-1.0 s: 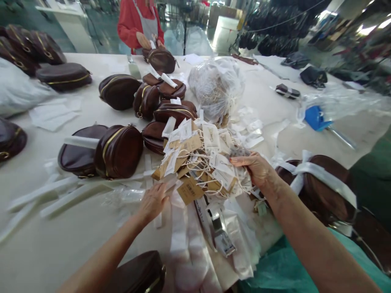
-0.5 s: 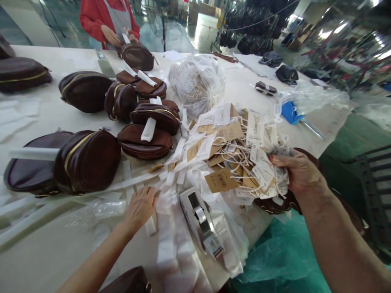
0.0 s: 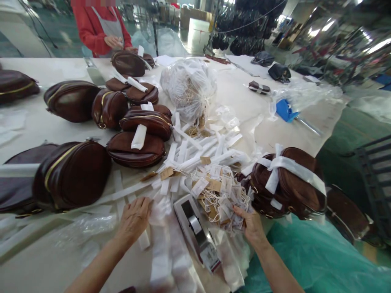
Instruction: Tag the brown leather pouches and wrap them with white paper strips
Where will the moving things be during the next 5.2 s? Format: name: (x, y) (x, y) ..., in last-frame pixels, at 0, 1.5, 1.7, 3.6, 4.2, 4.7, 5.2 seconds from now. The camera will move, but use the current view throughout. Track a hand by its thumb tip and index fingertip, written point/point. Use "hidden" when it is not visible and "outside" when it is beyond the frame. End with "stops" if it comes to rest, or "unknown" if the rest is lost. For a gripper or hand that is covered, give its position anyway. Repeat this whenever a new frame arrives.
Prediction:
bundle of stringed hang tags: (218, 194) (217, 189) (220, 187) (225, 205) stops
brown and white hang tag with string loop: (148, 176) (148, 176) (148, 176) (148, 176) (145, 176) (126, 196) hidden
left hand: (145, 210)/(149, 204) (190, 189)/(196, 178) (165, 184)/(167, 172) unknown
right hand: (233, 207)/(234, 201) (232, 202)/(228, 192) (234, 201)/(230, 193) (202, 118)/(206, 116) (151, 175)/(150, 178) (120, 218)/(132, 204) unknown

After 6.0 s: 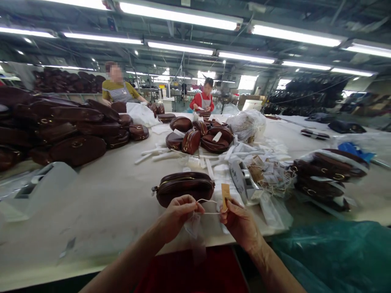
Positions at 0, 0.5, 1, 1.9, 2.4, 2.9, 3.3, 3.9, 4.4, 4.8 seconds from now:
brown and white hang tag with string loop: (225, 198) (215, 214) (214, 219) (212, 221) (209, 226) (209, 228) (209, 225) (210, 224) (209, 241) (196, 234)
left hand: (200, 204)/(195, 210) (182, 214)/(179, 221) (189, 205)/(184, 212) (194, 206)/(189, 214) (188, 206)/(186, 217) (186, 217)/(186, 221) (186, 215)/(183, 221) (186, 211)/(180, 218) (186, 210)/(180, 219) (185, 224)/(183, 231)
right hand: (228, 203)/(226, 203) (213, 219)/(207, 216) (212, 219)/(203, 214) (212, 216)/(206, 217) (211, 222)/(206, 223) (211, 218)/(208, 222) (210, 217)/(207, 222) (209, 217)/(204, 220) (208, 225)/(207, 222) (203, 233)/(198, 220)

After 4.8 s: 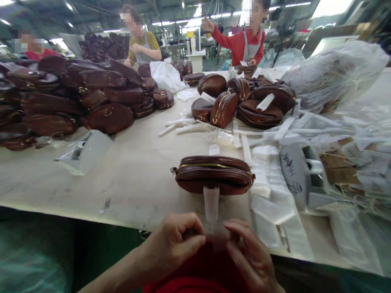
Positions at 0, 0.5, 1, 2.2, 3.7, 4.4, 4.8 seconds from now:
brown and white hang tag with string loop: (218, 236) (196, 249) (171, 224) (180, 180) hidden (156, 175) (178, 183)
left hand: (203, 238)/(199, 246) (187, 233)/(183, 238) (172, 208)/(176, 213) (174, 170)/(173, 173) (181, 159)/(185, 163) (167, 169)/(173, 172) (169, 173)/(173, 172)
right hand: (229, 248)/(223, 231) (185, 240)/(184, 249) (168, 216)/(173, 226) (166, 165)/(173, 172) unknown

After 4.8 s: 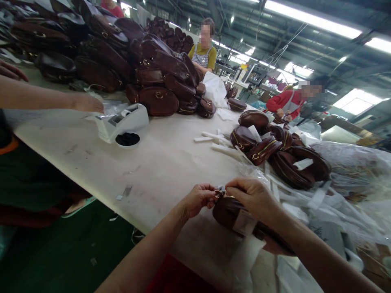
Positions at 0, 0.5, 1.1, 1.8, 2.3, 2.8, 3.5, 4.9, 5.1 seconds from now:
brown and white hang tag with string loop: (244, 221) (232, 217) (231, 217) (231, 218) (228, 217) (220, 215) (211, 210) (202, 208) (197, 210)
left hand: (219, 196)/(217, 194) (213, 196)/(217, 194) (213, 192)/(217, 194) (214, 194)/(216, 193) (219, 200)/(216, 196) (209, 197)/(205, 197) (199, 189)/(196, 189) (201, 196)/(202, 194) (200, 196)/(200, 196)
right hand: (226, 189)/(224, 194) (221, 188)/(219, 192) (222, 189)/(221, 193) (222, 190)/(219, 196) (221, 192)/(219, 196) (219, 193)/(214, 193) (211, 190)/(206, 194) (209, 196)/(206, 195) (209, 202)/(203, 199)

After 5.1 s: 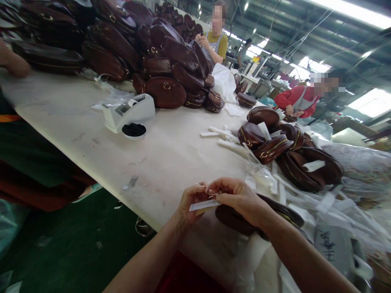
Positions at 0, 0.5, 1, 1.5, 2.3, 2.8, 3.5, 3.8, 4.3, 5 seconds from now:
brown and white hang tag with string loop: (204, 205) (205, 221) (214, 242) (217, 226) (206, 219) (210, 221) (201, 213) (210, 221) (226, 216) (220, 201)
left hand: (207, 192)/(207, 191) (216, 213)/(211, 212) (217, 220)/(208, 218) (214, 216)/(205, 215) (213, 214)/(202, 213) (223, 211)/(214, 200) (229, 210)/(215, 205) (228, 210)/(214, 203) (215, 209)/(201, 209) (214, 217)/(212, 207)
right hand: (217, 198)/(211, 195) (234, 244)/(231, 224) (217, 234)/(214, 234) (218, 250)/(210, 247) (214, 226)/(206, 220) (211, 216)/(206, 212) (200, 212)/(200, 209) (207, 220)/(201, 216) (220, 215)/(211, 213) (216, 212)/(202, 216)

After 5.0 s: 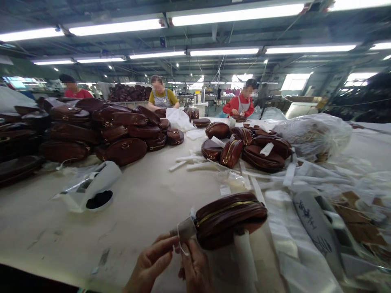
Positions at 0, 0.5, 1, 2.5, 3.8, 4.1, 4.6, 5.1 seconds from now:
brown and white hang tag with string loop: (184, 231) (157, 252) (181, 235) (185, 211) hidden hidden hidden hidden
brown leather pouch with gold zipper: (231, 220) (231, 220) (231, 220) (230, 221) (235, 217) (239, 218) (235, 219) (253, 240)
left hand: (171, 252)/(177, 241) (151, 261)/(144, 258) (172, 249)/(169, 232) (187, 215)/(186, 213) (234, 222)/(231, 197) (233, 219)/(236, 211) (229, 210)/(227, 206) (250, 224)/(248, 224)
right hand: (182, 245)/(177, 257) (195, 256)/(187, 244) (234, 272)/(228, 260) (265, 214)/(259, 206) (230, 246)/(234, 253) (243, 247)/(242, 246) (264, 210)/(263, 203) (271, 207)/(269, 207)

